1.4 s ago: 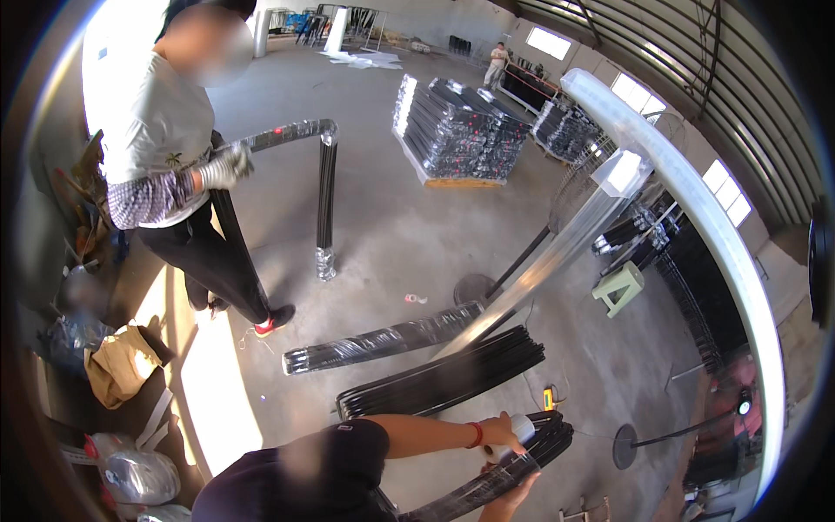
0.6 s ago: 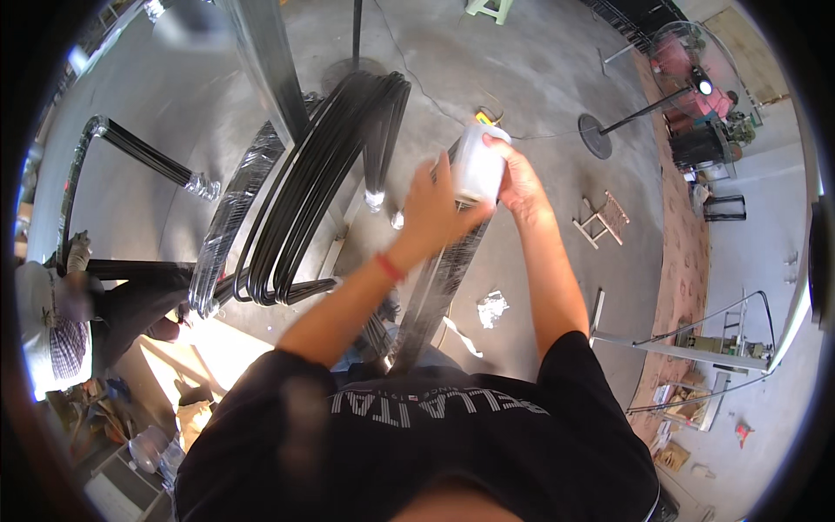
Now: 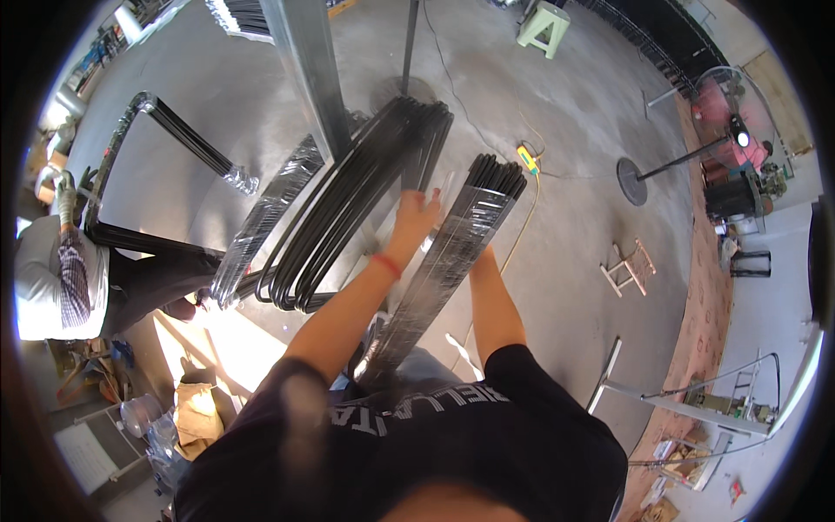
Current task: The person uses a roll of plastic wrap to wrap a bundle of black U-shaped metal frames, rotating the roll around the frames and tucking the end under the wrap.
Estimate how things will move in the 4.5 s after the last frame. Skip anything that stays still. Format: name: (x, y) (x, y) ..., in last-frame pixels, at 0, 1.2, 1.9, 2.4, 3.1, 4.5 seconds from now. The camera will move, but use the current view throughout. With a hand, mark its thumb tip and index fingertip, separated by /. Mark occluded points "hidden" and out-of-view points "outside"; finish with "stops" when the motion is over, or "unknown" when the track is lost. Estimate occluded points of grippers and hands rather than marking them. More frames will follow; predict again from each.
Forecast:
roll of clear plastic wrap: hidden (448, 179) (543, 164) (508, 165) (464, 168) (539, 252)
bundle of black U-shaped frames: (437, 268) (447, 259) (451, 247) (437, 263) (467, 259) (472, 252)
left hand: (447, 205)/(422, 196) (441, 159)/(439, 178) (493, 223)/(470, 166) (478, 196)/(453, 169) (476, 177)/(446, 188) (498, 185)/(488, 188)
right hand: (471, 204)/(454, 200) (489, 150)/(477, 163) (549, 146)/(536, 147) (470, 194)/(454, 188) (533, 196)/(533, 204) (546, 216)/(532, 216)

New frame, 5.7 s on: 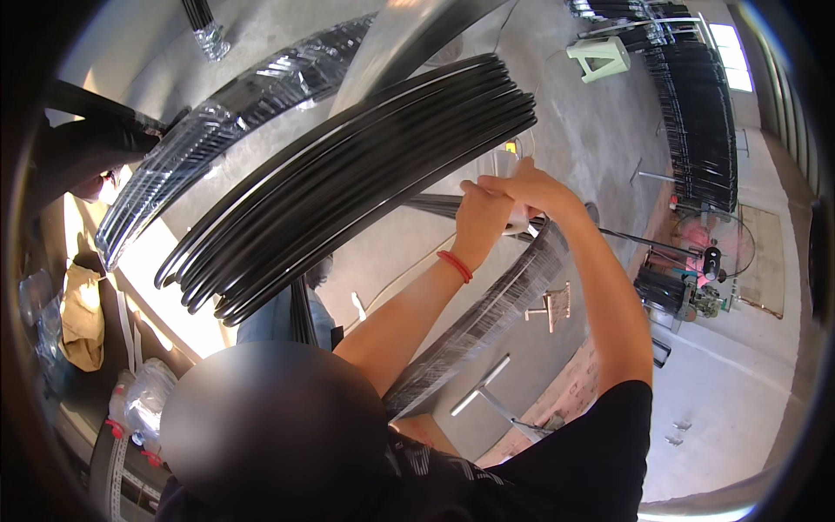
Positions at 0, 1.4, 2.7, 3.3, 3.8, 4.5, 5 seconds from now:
roll of clear plastic wrap: (514, 209) hidden (537, 186) hidden hidden (496, 236) (498, 207)
bundle of black U-shaped frames: (489, 316) (489, 316) (489, 316) (460, 325) (470, 319) (470, 319) (476, 310)
left hand: (525, 189)/(480, 192) (516, 239)/(524, 257) (528, 159)/(518, 189) (532, 265)/(528, 254) (522, 230)/(533, 247) (496, 208)/(508, 211) (494, 184)/(506, 185)
right hand: (483, 175)/(516, 180) (523, 246)/(507, 250) (536, 151)/(526, 159) (530, 249)/(513, 240) unknown

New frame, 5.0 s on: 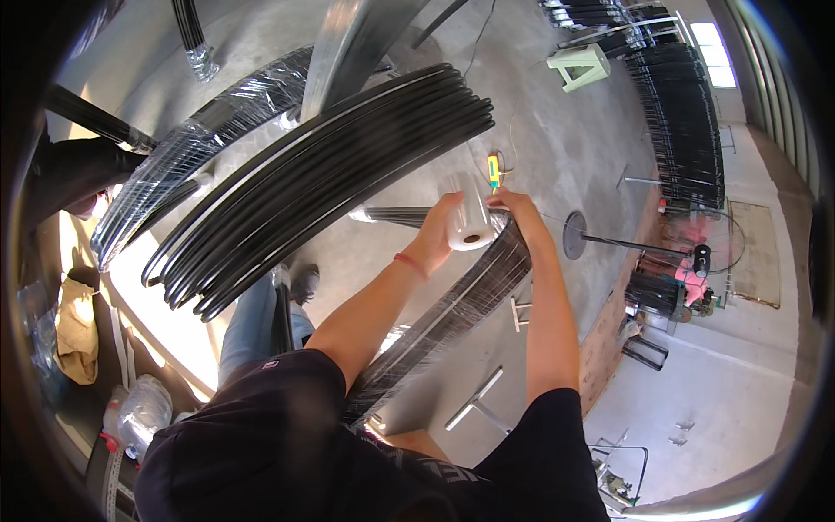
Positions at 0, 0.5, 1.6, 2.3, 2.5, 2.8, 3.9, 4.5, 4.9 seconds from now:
roll of clear plastic wrap: (467, 215) (523, 165) (449, 315) (389, 297) (349, 330) (332, 334) (261, 246) (368, 130) (379, 122)
bundle of black U-shaped frames: (450, 317) (447, 326) (399, 330) (410, 304) (405, 309) (411, 321) (350, 284) (327, 284) (337, 279)
left hand: (461, 192)/(475, 193) (534, 168)/(537, 158) (463, 307)/(461, 295) (359, 253)/(420, 262) (328, 289)/(380, 283) (306, 306)/(363, 292) (289, 298)/(292, 148) (381, 183)/(367, 85) (397, 177)/(372, 78)
right hand: (502, 191)/(498, 207) (507, 203)/(496, 210) (453, 191)/(456, 177) (533, 235)/(506, 214) (521, 248)/(487, 227) (477, 286)/(442, 250) (366, 285)/(367, 269) (350, 282)/(330, 254) (347, 289)/(334, 254)

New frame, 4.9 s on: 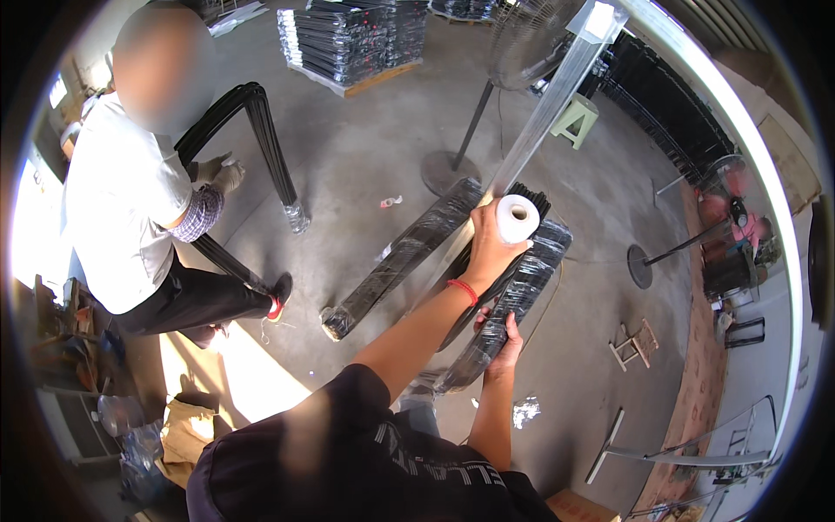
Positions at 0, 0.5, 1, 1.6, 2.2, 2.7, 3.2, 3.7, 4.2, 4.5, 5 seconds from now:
roll of clear plastic wrap: (515, 221) (510, 220) (502, 231) stops
bundle of black U-shaped frames: (511, 307) (510, 310) (515, 295) (519, 289) (536, 293) (533, 299) (538, 328) (497, 445) outside outside (144, 447)
left hand: (527, 243)/(504, 203) (522, 241)/(490, 207) (503, 378)/(500, 332) (483, 348)/(488, 315) (490, 352)/(497, 320) (503, 356)/(491, 318) (511, 382)/(509, 357) (414, 491)/(425, 453) outside outside outside/(137, 496)
right hand: (515, 315)/(498, 304) (516, 314)/(491, 310) (518, 320)/(501, 325) unknown

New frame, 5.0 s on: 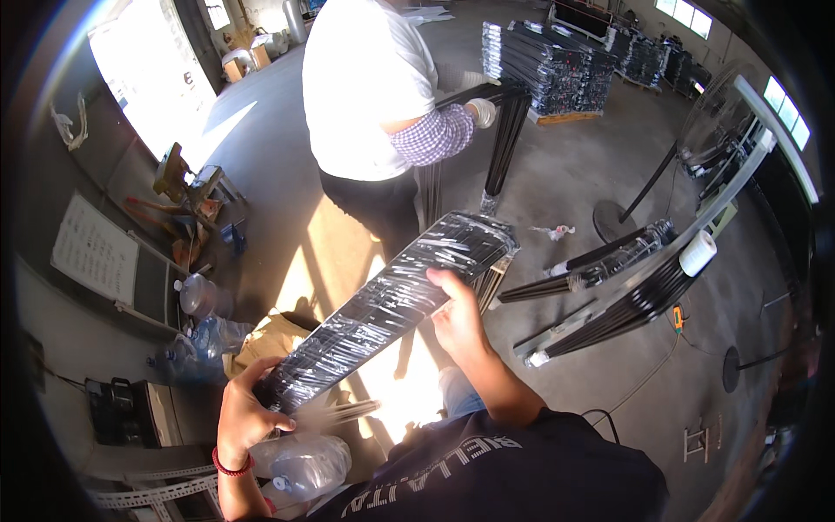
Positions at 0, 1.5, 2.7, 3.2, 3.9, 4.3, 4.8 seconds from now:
bundle of black U-shaped frames: (381, 308) (499, 149) (596, 219) (608, 236) (603, 260) (618, 235) (618, 235)
left hand: (293, 426)/(283, 367) (457, 166)/(450, 182) (585, 235)/(564, 239) (597, 260)/(581, 264) (599, 274)/(588, 281) (583, 218)/(586, 218) (430, 51)/(409, 6)
right hand: (433, 271)/(426, 260) (546, 153)/(543, 150) (624, 212)/(618, 207) (637, 224)/(639, 223) (589, 100)/(607, 79) (532, 12)/(547, 5) (576, 47)/(572, 25)

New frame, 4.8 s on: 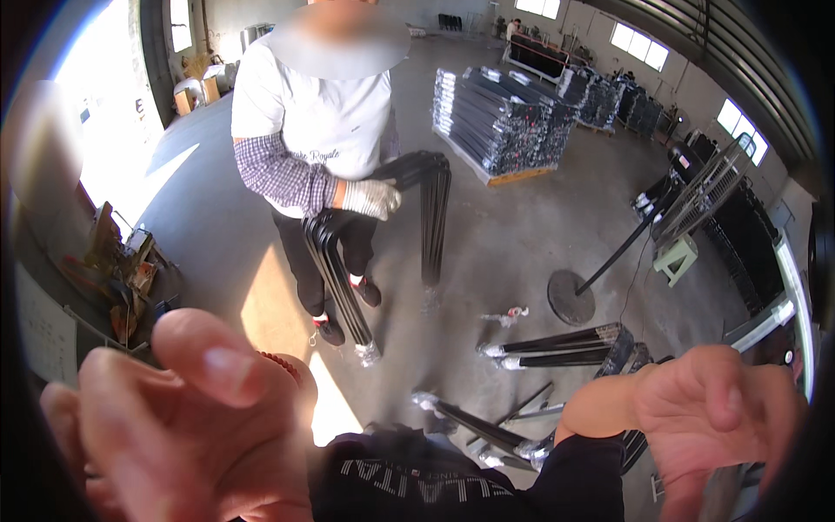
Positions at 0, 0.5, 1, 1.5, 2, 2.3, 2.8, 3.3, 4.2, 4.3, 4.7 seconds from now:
roll of clear plastic wrap: (677, 397) (677, 397) (677, 397) (677, 397) (674, 392) (640, 432) (575, 432) (525, 431) (634, 218) (608, 294) (594, 427)

